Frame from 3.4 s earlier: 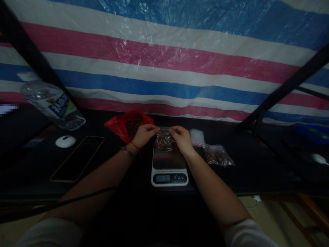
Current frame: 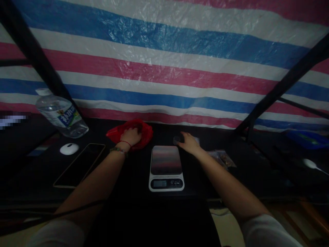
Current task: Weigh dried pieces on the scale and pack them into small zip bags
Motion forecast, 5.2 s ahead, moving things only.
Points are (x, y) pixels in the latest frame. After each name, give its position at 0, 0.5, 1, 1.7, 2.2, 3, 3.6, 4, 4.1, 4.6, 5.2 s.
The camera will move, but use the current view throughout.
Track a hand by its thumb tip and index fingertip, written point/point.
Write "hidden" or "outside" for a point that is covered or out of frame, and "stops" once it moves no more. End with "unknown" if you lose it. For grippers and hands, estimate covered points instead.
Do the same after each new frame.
red plastic bag of dried pieces: hidden (142, 133) (149, 130) (162, 132) stops
small clear cup: (177, 140) (172, 132) (160, 130) hidden hidden (168, 135) (167, 136) (167, 137) (166, 138) (165, 136) (168, 133)
right hand: (179, 141)/(181, 132) (168, 134)/(168, 128) (159, 133)/(156, 129) (173, 134)/(174, 131) (172, 135)/(170, 135) (170, 137)/(168, 136) (170, 136)/(169, 136) (168, 140)/(164, 137) (166, 141)/(163, 137) (164, 139)/(161, 133) (168, 137)/(166, 131)

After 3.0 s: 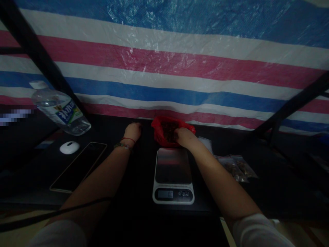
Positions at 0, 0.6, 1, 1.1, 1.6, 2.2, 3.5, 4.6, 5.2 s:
left hand: (141, 127)/(143, 126) (174, 128)/(177, 128) (156, 138)/(158, 132) (160, 142)/(162, 135) (162, 142)/(165, 136) (156, 133)/(153, 126) (161, 134)/(164, 133) (162, 141)/(161, 133) (162, 137)/(163, 135)
right hand: (178, 138)/(175, 136) (177, 136)/(176, 136) (175, 141)/(171, 138) (173, 142)/(169, 137) (171, 140)/(167, 133) (175, 137)/(172, 130) (166, 138)/(163, 130) (170, 141)/(164, 138) (167, 138)/(164, 133)

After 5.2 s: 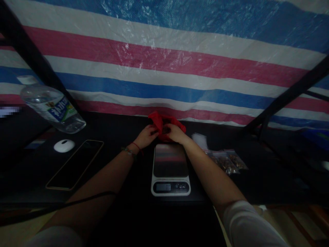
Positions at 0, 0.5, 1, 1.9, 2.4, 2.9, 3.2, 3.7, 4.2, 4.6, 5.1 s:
small clear cup: (166, 130) (167, 128) (170, 132) (170, 139) (164, 151) stops
right hand: (164, 135)/(161, 130) (165, 134)/(164, 125) (169, 137)/(169, 127) (171, 142)/(169, 133) (172, 132)/(166, 128) (165, 134)/(161, 134) (166, 133)/(164, 134) (161, 136)/(158, 129) (164, 136)/(161, 134) stops

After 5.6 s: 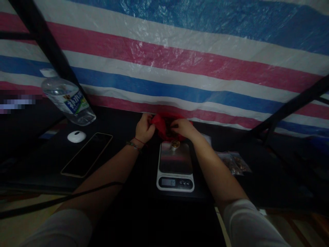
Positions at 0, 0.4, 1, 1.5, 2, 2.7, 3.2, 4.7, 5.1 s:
loose brown dried pieces: hidden (178, 141) (181, 147) (181, 149) stops
left hand: (155, 125)/(156, 119) (181, 151)/(180, 132) (177, 154)/(181, 135) (165, 130)/(168, 127) (166, 134)/(169, 132) (166, 133)/(168, 132) (166, 134)/(167, 132) (165, 134)/(167, 131) (166, 133)/(169, 131)
right hand: (173, 129)/(170, 127) (182, 141)/(177, 139) (181, 154)/(176, 149) (183, 150)/(177, 145) (177, 130)/(171, 129) (174, 133)/(170, 132) (173, 132)/(170, 130) (187, 139)/(181, 137) (198, 131)/(193, 126)

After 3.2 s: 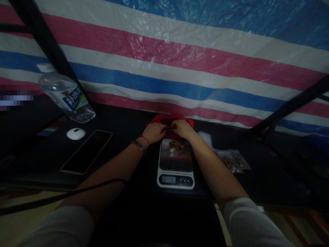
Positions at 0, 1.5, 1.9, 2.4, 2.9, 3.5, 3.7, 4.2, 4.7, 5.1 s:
small clear zip bag: (206, 139) (206, 139) (202, 137) (199, 136) (199, 136) (201, 126) (189, 127) (176, 125) (178, 120) (178, 121)
left hand: (166, 131)/(167, 130) (166, 131)/(167, 129) (167, 131)/(170, 129) (167, 131)/(168, 130) (166, 129)/(168, 127) (163, 129)/(169, 125) (171, 134)/(173, 116) (167, 123)/(166, 115) (174, 131)/(173, 129) (174, 133)/(174, 131)
right hand: (173, 130)/(170, 128) (188, 136)/(182, 135) (199, 129)/(193, 123) (197, 140)/(199, 138) (200, 138)/(200, 137) (208, 123)/(205, 122) (192, 129)/(190, 128) (183, 133)/(183, 126) (182, 127)/(181, 129) (173, 129)/(173, 131)

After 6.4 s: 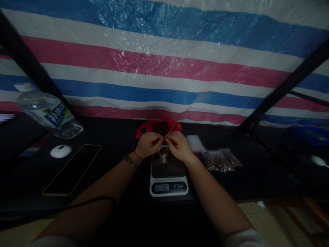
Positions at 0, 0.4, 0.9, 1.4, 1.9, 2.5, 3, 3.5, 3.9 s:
small clear cup: (164, 153) (164, 153) (164, 153) (164, 153) (164, 153) (172, 138) (170, 138) (176, 137) (186, 141)
small clear zip bag: (170, 130) (163, 130) (164, 128) (161, 137) (154, 134) (158, 138) (161, 140) (157, 138) (155, 139)
left hand: (163, 139)/(163, 140) (164, 139)/(161, 142) (165, 143)/(167, 137) (162, 144)/(166, 128) (159, 138)/(158, 129) (162, 145)/(162, 134) (166, 147)/(164, 135) (162, 142)/(161, 133) (157, 144)/(159, 136)
right hand: (167, 140)/(166, 143) (172, 138)/(169, 140) (169, 137)/(165, 129) (163, 141)/(161, 134) (167, 158)/(164, 144) (170, 142)/(169, 133) (169, 141)/(168, 133) (177, 141)/(172, 130) (186, 145)/(184, 137)

